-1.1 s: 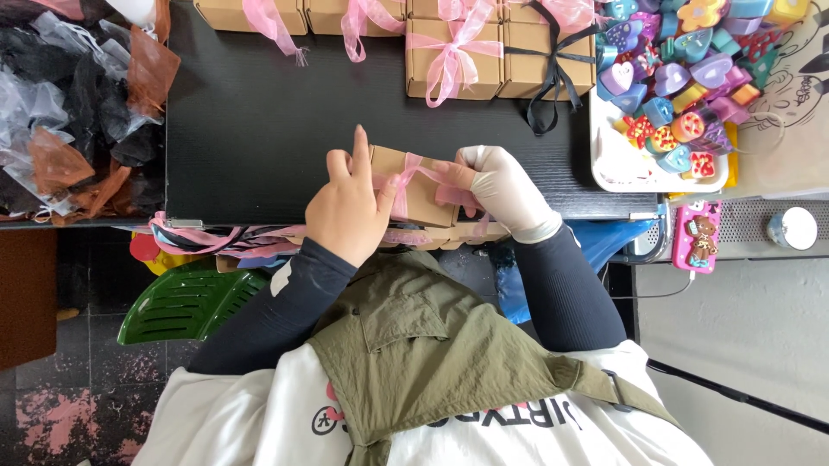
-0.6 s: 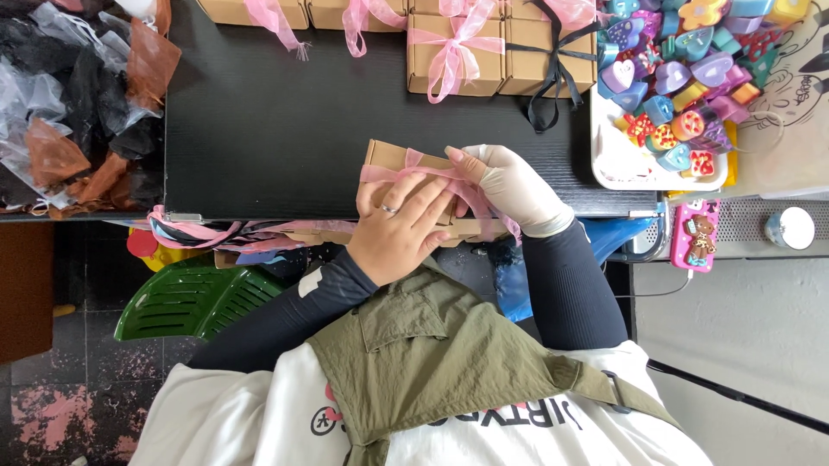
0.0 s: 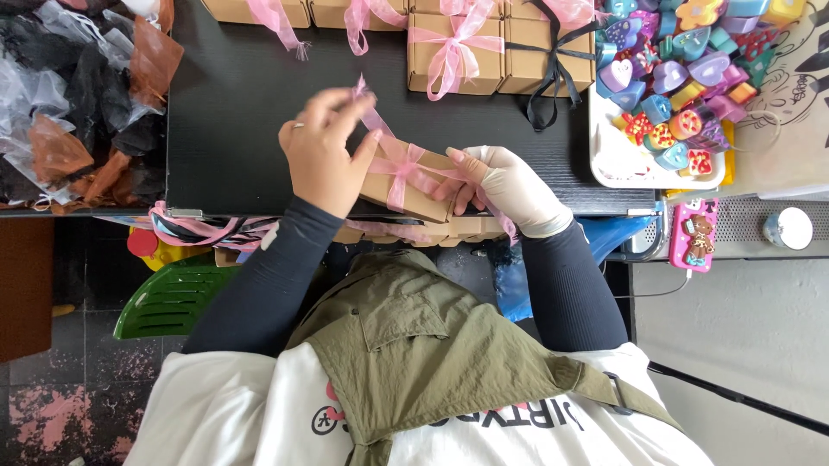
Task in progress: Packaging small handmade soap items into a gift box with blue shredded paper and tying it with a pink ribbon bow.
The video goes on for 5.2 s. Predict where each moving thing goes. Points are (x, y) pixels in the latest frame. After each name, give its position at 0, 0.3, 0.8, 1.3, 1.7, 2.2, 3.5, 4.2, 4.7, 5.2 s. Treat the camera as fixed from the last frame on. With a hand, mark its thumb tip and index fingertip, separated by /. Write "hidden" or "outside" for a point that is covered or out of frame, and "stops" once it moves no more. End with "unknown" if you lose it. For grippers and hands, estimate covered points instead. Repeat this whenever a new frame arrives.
small cardboard gift box: (409, 177) (414, 178) (421, 180) (431, 191) (431, 189) (429, 182) (402, 169) (397, 169) (417, 173) (416, 176)
sheer pink ribbon: (404, 170) (407, 168) (414, 167) (423, 175) (424, 169) (422, 164) (410, 163) (403, 162) (415, 170) (413, 171)
left hand: (377, 135)/(370, 104) (409, 181)/(392, 172) (409, 177)/(401, 169) (421, 181)/(412, 178) (419, 178)/(410, 173) (414, 175)/(409, 173) (398, 167)/(395, 127) (383, 193)/(349, 192) (364, 177)/(340, 199) (361, 186)/(344, 204)
right hand: (455, 151)/(441, 180) (454, 151)/(441, 182) (449, 154)/(457, 186) (442, 99)/(455, 103) (438, 209)/(440, 180) (425, 201)/(433, 170) (432, 275)/(414, 235) (424, 173)/(428, 144) (459, 164)/(445, 146) (462, 190)/(423, 165)

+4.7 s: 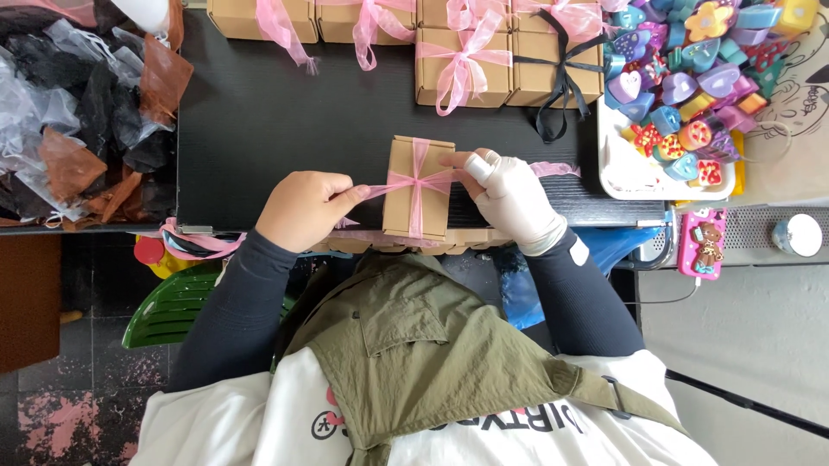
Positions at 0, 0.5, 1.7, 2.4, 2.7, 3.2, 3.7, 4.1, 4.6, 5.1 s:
small cardboard gift box: (418, 186) (418, 189) (420, 190) (425, 194) (425, 194) (418, 198) (422, 205) stops
sheer pink ribbon: (417, 183) (414, 184) (417, 186) (424, 191) (429, 186) (414, 189) (422, 196) (419, 193) (419, 197) (413, 202)
left hand: (366, 190)/(342, 212) (363, 199)/(347, 216) (411, 194)/(424, 183) (415, 190)/(414, 193) (421, 193)/(439, 159) (409, 184)/(417, 181) (422, 200)/(423, 199) (422, 193)/(415, 172) (382, 193)/(361, 172) (379, 214)/(359, 148)
right hand: (460, 177)/(446, 160) (464, 202)/(425, 178) (469, 194)/(435, 186) (464, 185)/(479, 175) (463, 160)/(459, 178) (415, 223)/(431, 216) (434, 190)/(455, 188) (427, 213)/(429, 173) (444, 194)/(455, 196) (443, 192)/(459, 195)

